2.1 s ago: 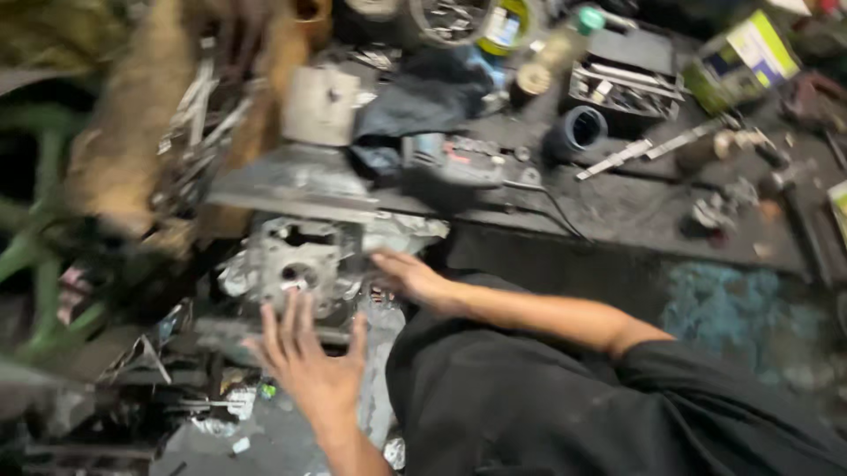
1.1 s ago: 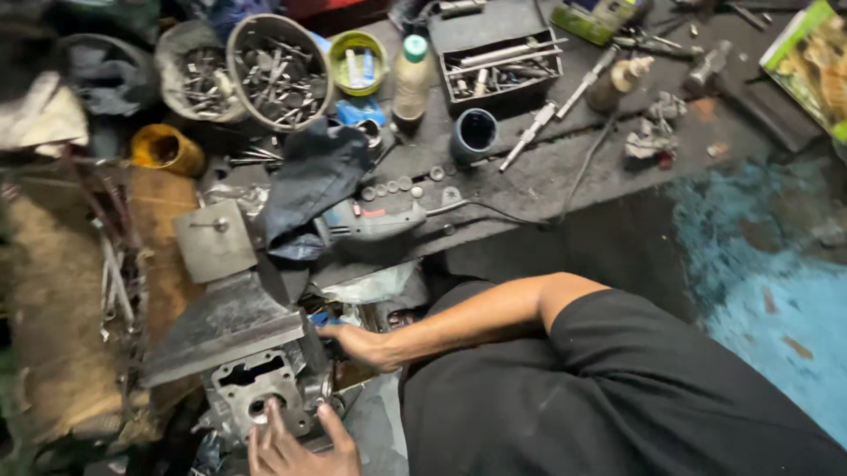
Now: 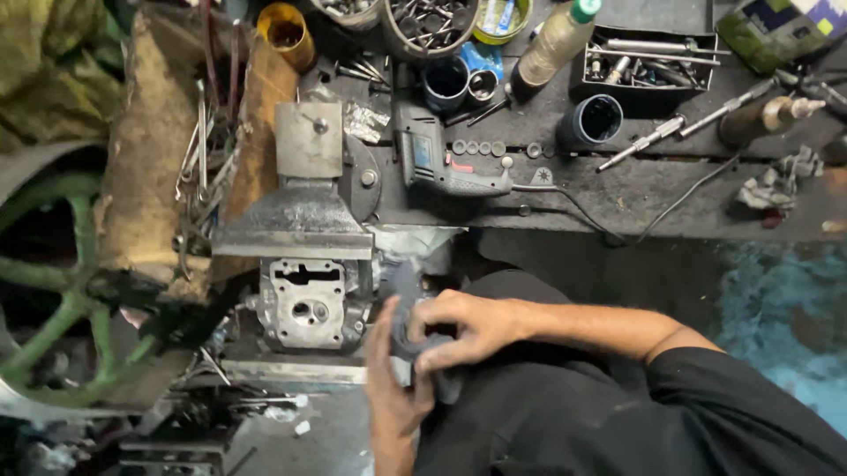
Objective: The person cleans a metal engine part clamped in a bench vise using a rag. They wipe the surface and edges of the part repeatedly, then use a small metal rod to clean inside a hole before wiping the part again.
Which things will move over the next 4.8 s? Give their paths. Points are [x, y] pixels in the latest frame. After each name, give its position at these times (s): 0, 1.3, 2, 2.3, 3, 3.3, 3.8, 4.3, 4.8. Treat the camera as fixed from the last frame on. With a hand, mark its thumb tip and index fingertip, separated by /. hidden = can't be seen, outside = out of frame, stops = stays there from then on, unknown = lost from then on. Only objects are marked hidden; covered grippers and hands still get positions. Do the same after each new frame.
dark blue-grey rag: [410, 317] [440, 207] [430, 196] [490, 226] [429, 107] stops
left hand: [421, 352]/[387, 319] [498, 300]/[478, 269] [477, 305]/[454, 274] [468, 319]/[458, 289] [428, 311]/[389, 301] [412, 342]/[353, 329] [394, 339]/[351, 323] [393, 334]/[355, 320] [394, 319]/[368, 317]

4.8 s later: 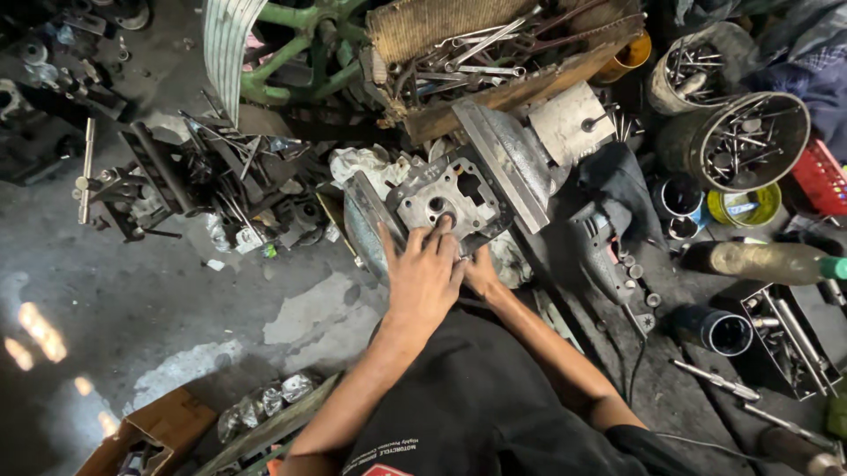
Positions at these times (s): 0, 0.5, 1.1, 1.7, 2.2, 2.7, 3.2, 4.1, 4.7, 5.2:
plastic bottle with green cap: [765, 262] [765, 262] [765, 262] [765, 262] [769, 211] [612, 251] [513, 237] [702, 288] [490, 307] [488, 308]
left hand: [460, 264]/[449, 241] [461, 273]/[447, 261] [464, 267]/[452, 251] [454, 264]/[444, 245] [461, 251]/[447, 231] [460, 258]/[455, 234] [452, 265]/[448, 242] [454, 269]/[447, 245] [452, 254]/[446, 231] [462, 264]/[455, 257]
right hand: [449, 252]/[443, 234] [464, 244]/[461, 240] [459, 244]/[454, 242] [730, 270]/[787, 294] [720, 223]/[784, 207] [607, 245]/[631, 227] [484, 252]/[480, 223] [706, 274]/[727, 275] [483, 335]/[502, 277] [479, 322]/[504, 295]

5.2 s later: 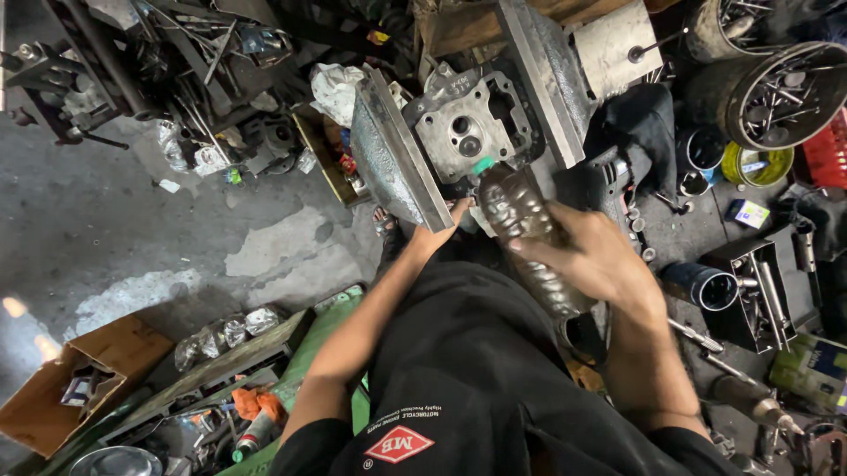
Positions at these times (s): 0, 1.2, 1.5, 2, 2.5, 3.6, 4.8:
plastic bottle with green cap: [527, 235] [743, 242] stops
small metal rod: hidden hidden hidden hidden hidden [485, 208] [455, 251]
left hand: [473, 197]/[464, 190] [471, 192]/[454, 171] [466, 192]/[454, 173] [478, 194]/[478, 180] [475, 189]/[469, 179] [507, 207]/[498, 195] [475, 242]/[470, 226]
right hand: [518, 248]/[541, 224] [583, 233]/[599, 212] [475, 206]/[484, 156] [472, 193]/[475, 153] [486, 198]/[492, 151] [554, 260]/[552, 231] [512, 194]/[514, 185]

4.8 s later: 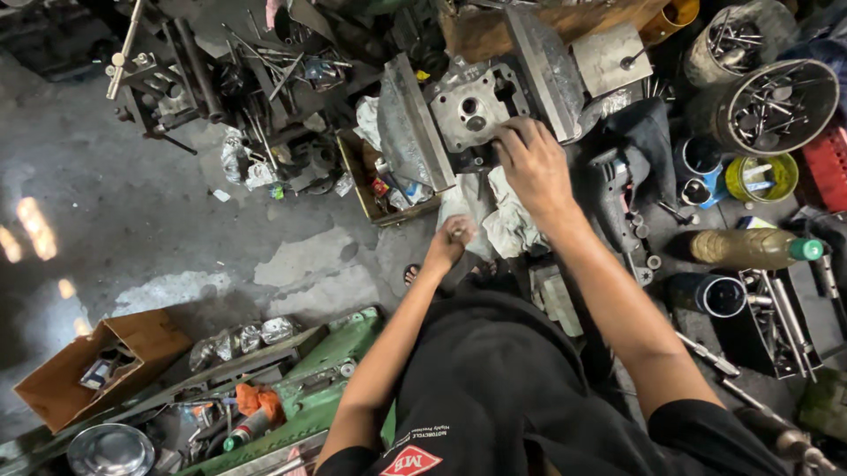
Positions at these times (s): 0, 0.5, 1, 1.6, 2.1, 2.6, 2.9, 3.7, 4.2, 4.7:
small metal rod: [458, 231] [432, 247] hidden hidden hidden hidden hidden hidden hidden hidden
left hand: [477, 223]/[473, 210] [448, 236]/[449, 226] [457, 174]/[461, 179] [478, 149]/[473, 152] [472, 155]/[478, 166] [478, 159]/[481, 170] [474, 156]/[477, 166] [471, 156]/[461, 159] [467, 149]/[462, 153] [468, 132]/[476, 143]
right hand: [499, 142]/[499, 130] [486, 196]/[480, 180] [509, 132]/[488, 134] [483, 131]/[464, 138] [485, 137]/[466, 143] [484, 144]/[463, 151] [482, 136]/[464, 146] [481, 134]/[463, 140] [482, 135]/[463, 143] [476, 107]/[454, 117]

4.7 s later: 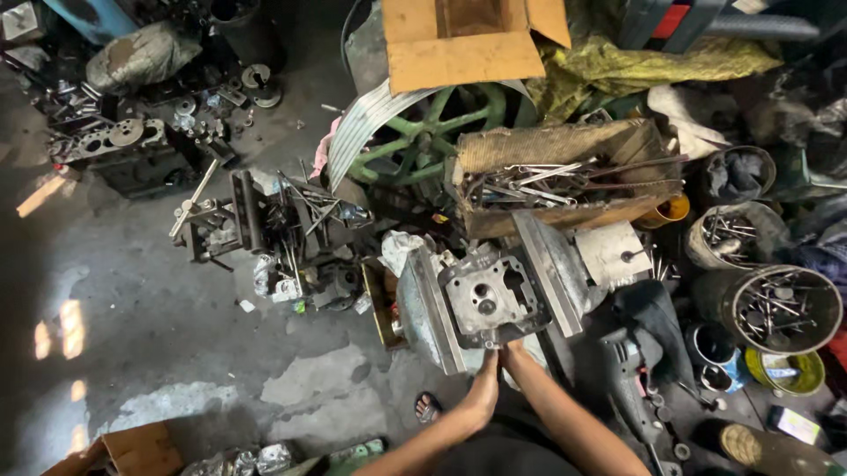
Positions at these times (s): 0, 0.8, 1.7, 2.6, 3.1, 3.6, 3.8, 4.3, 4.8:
left hand: [487, 327]/[496, 328] [488, 335]/[498, 328] [475, 340]/[491, 333] [480, 335]/[490, 336] [487, 339]/[493, 342] [488, 345]/[490, 342] [483, 345]/[487, 345] [483, 343]/[486, 351] [486, 345]/[491, 352]
right hand: [495, 305]/[474, 306] [497, 323]/[481, 324] [496, 332]/[480, 326] [494, 319]/[480, 314] [500, 326]/[482, 326] [492, 328]/[477, 328] [492, 325]/[478, 321] [494, 328]/[479, 324] [493, 328]/[474, 328]

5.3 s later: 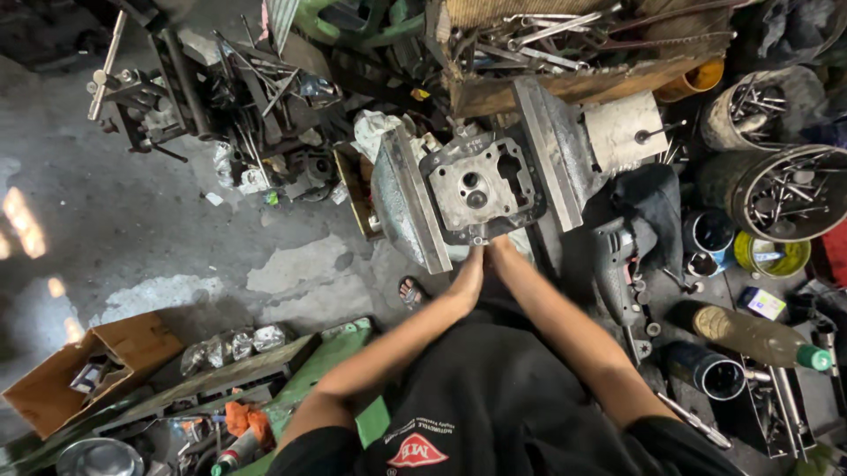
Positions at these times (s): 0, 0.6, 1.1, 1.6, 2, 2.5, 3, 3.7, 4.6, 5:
small metal rod: hidden hidden hidden hidden hidden [458, 240] [478, 255] [464, 257] [461, 263] [465, 266]
left hand: [476, 229]/[486, 231] [468, 221]/[476, 226] [469, 225]/[477, 230] [471, 222]/[481, 228] [467, 215]/[477, 226] [441, 236]/[452, 225] [482, 246]/[482, 238] [470, 255]/[474, 254] [482, 257]/[485, 250] [481, 262]/[487, 253]
right hand: [487, 211]/[463, 213] [489, 213]/[474, 208] [483, 212]/[468, 209] [485, 200]/[473, 196] [479, 208]/[466, 200] [567, 293]/[573, 272] [757, 353]/[827, 374] [814, 413]/[794, 310] [459, 245]/[466, 201] [463, 252]/[466, 208]

